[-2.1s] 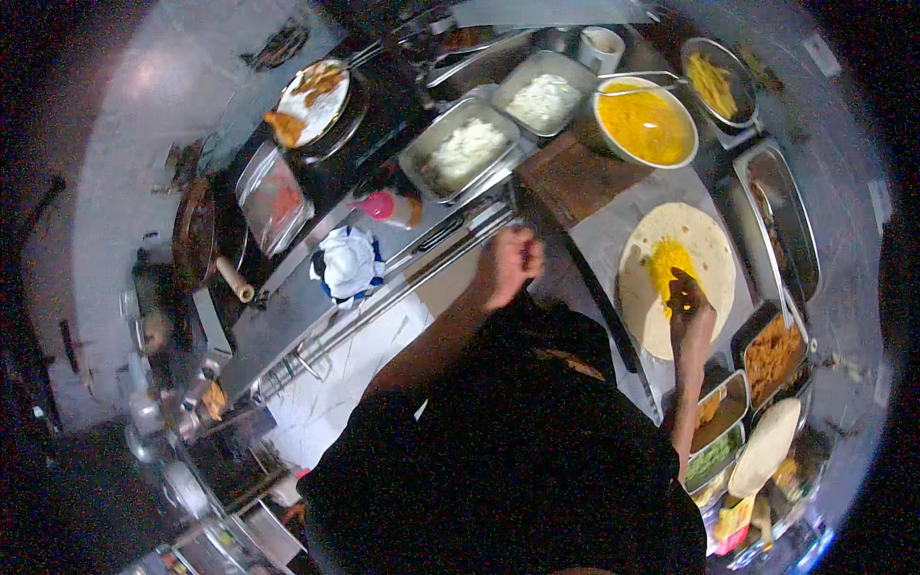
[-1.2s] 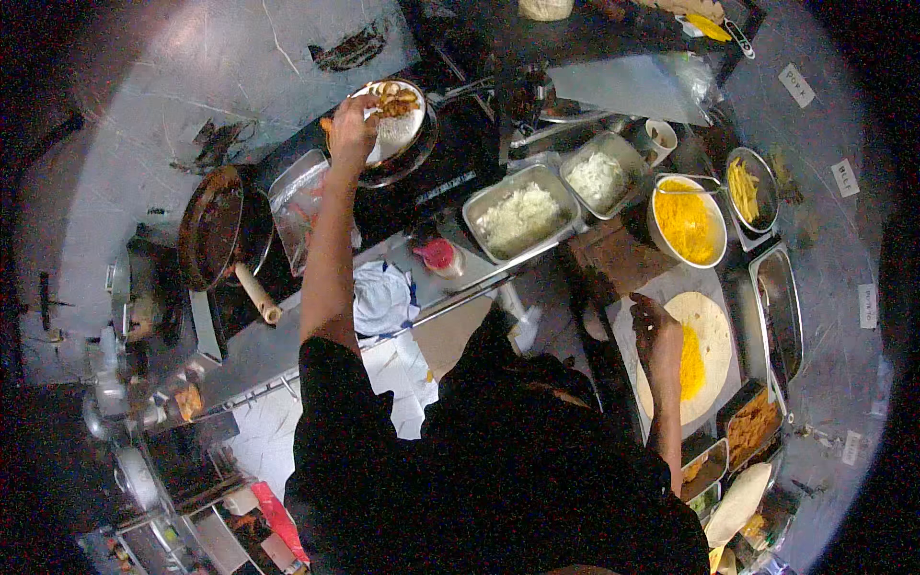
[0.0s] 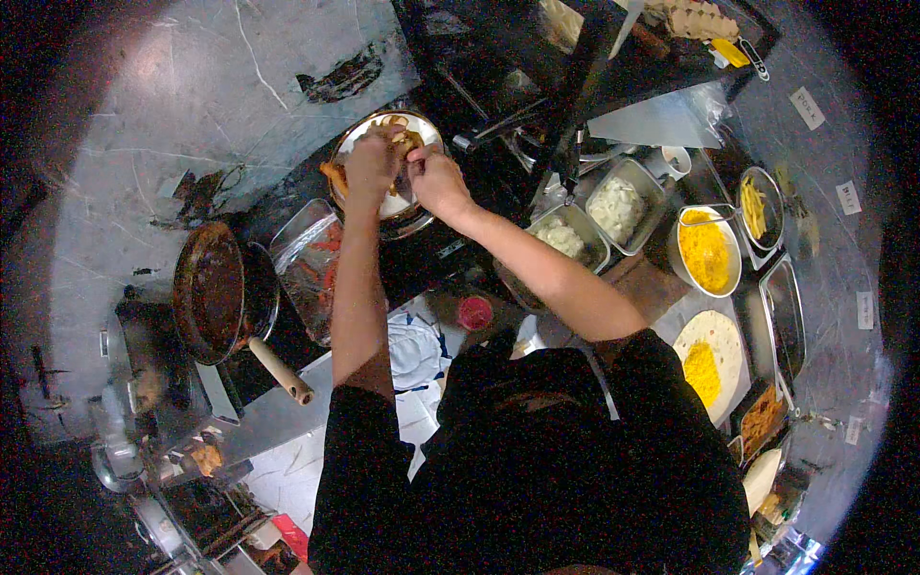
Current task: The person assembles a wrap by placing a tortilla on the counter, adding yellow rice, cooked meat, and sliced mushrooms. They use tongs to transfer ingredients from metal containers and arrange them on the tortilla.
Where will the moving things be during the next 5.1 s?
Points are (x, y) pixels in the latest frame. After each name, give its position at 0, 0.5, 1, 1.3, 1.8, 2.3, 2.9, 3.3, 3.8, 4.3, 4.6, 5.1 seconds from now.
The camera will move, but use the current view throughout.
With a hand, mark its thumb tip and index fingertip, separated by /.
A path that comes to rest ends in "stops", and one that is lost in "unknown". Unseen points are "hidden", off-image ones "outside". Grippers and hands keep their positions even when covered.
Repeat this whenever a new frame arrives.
browned meat and sausage pieces: (402, 144) (392, 136) (396, 138) (397, 141) (370, 129) (645, 289) (685, 361) (688, 364) (694, 376) (688, 377) (679, 369) (677, 357)
left hand: (397, 146)/(398, 130) (389, 144)/(388, 114) (400, 155)/(405, 119) (393, 154)/(407, 124) (374, 127)/(392, 98) (644, 319)/(670, 294) (684, 353)/(698, 337) (690, 354)/(706, 342) (703, 382)/(725, 375) (714, 359)/(726, 351) (702, 349)/(707, 340) (707, 335)/(708, 334)
right hand: (415, 161)/(416, 162) (409, 157)/(418, 138) (397, 152)/(418, 119) (396, 148)/(416, 115) (383, 135)/(386, 118) (654, 321)/(681, 281) (697, 377)/(709, 367) (698, 387)/(709, 373) (698, 399)/(712, 387) (693, 400)/(702, 396) (701, 396)/(709, 390) (683, 381)/(693, 373)

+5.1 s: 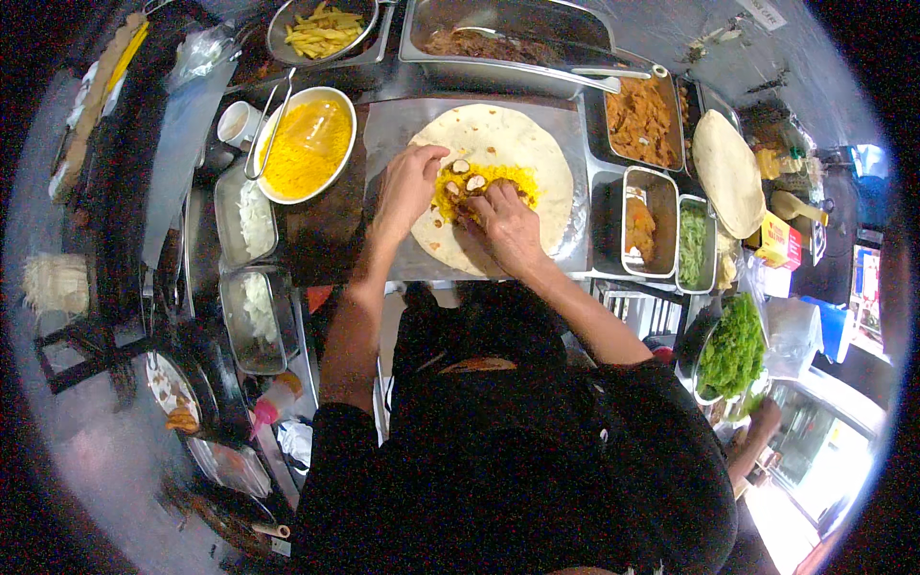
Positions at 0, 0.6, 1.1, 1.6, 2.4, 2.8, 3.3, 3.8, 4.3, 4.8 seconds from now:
browned meat and sausage pieces: (467, 193) (493, 187) (480, 186) stops
left hand: (437, 160)/(443, 153) (465, 229)/(453, 224) (397, 254)/(391, 247) (190, 371)/(180, 365) (164, 407)/(160, 398) (456, 260)/(464, 243) (515, 226)/(516, 199) (509, 223)/(503, 195) (493, 229)/(499, 213) (454, 161)/(453, 155)
right hand: (477, 218)/(473, 202) (536, 204)/(536, 186) (483, 202)/(489, 189) (403, 228)/(392, 213) (422, 283)/(411, 272) (469, 252)/(456, 237) (531, 193)/(533, 182) (537, 193)/(538, 180) (531, 230)/(530, 211) (543, 200)/(540, 183)

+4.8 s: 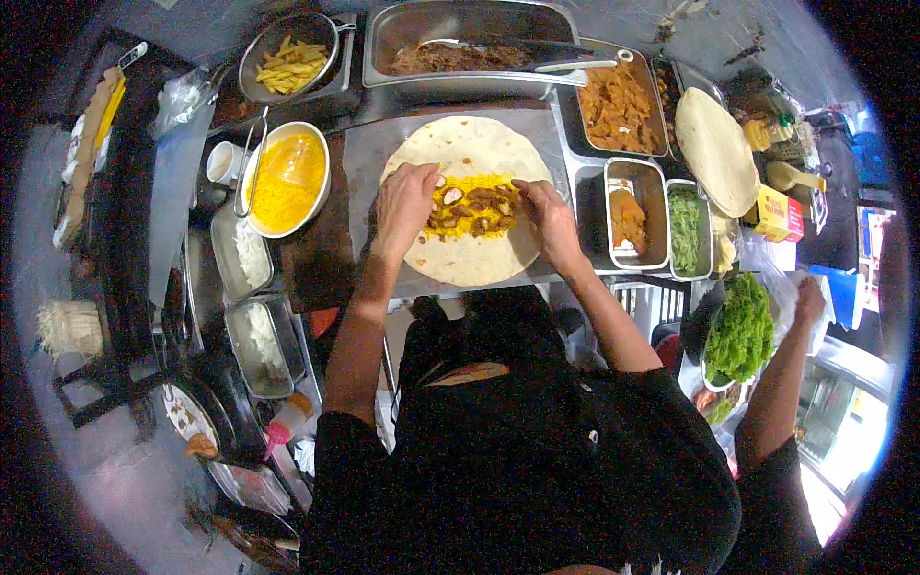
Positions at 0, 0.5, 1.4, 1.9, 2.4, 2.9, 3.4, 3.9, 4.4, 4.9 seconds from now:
left hand: (431, 176)/(431, 170) (427, 200)/(420, 185) (175, 414)/(181, 420) (181, 404)/(179, 407) (167, 438)/(164, 434) (385, 283)/(386, 267) (470, 215)/(466, 195) (469, 203)/(468, 188) (465, 171)/(453, 169) (452, 172)/(449, 173)
right hand: (524, 203)/(519, 187) (530, 188)/(514, 174) (524, 207)/(517, 192) (535, 218)/(527, 200) (517, 227)/(511, 213) (456, 266)/(451, 258) (494, 213)/(495, 200) (474, 220)/(477, 202) (489, 171)/(493, 166) (484, 173)/(494, 168)

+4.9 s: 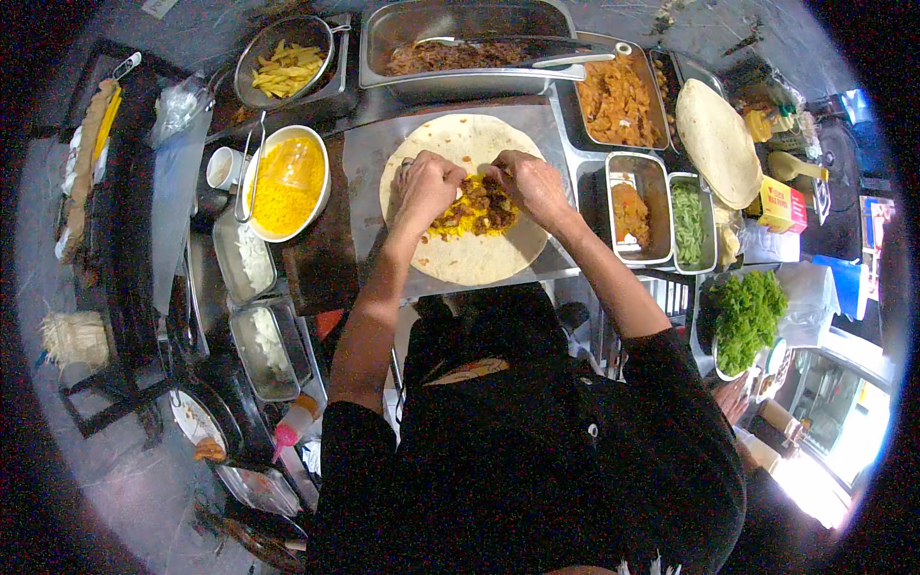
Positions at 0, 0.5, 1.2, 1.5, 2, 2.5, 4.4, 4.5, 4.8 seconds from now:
handful of chopped white onion: hidden hidden hidden hidden hidden (277, 326) (448, 189) stops
left hand: (460, 173)/(457, 173) (443, 179)/(446, 169) (481, 229)/(473, 205) (467, 210)/(445, 170) (441, 256)/(430, 227) (339, 355)/(321, 344) (405, 264)/(399, 244) (414, 252)/(409, 232) (438, 207)/(433, 194)
right hand: (492, 174)/(502, 169) (496, 175)/(494, 172) (495, 175)/(488, 171) (519, 181)/(495, 167) (496, 169)/(470, 160) (280, 337)/(279, 325) (451, 210)/(442, 185) (457, 209)/(448, 186) (453, 196)/(456, 184)

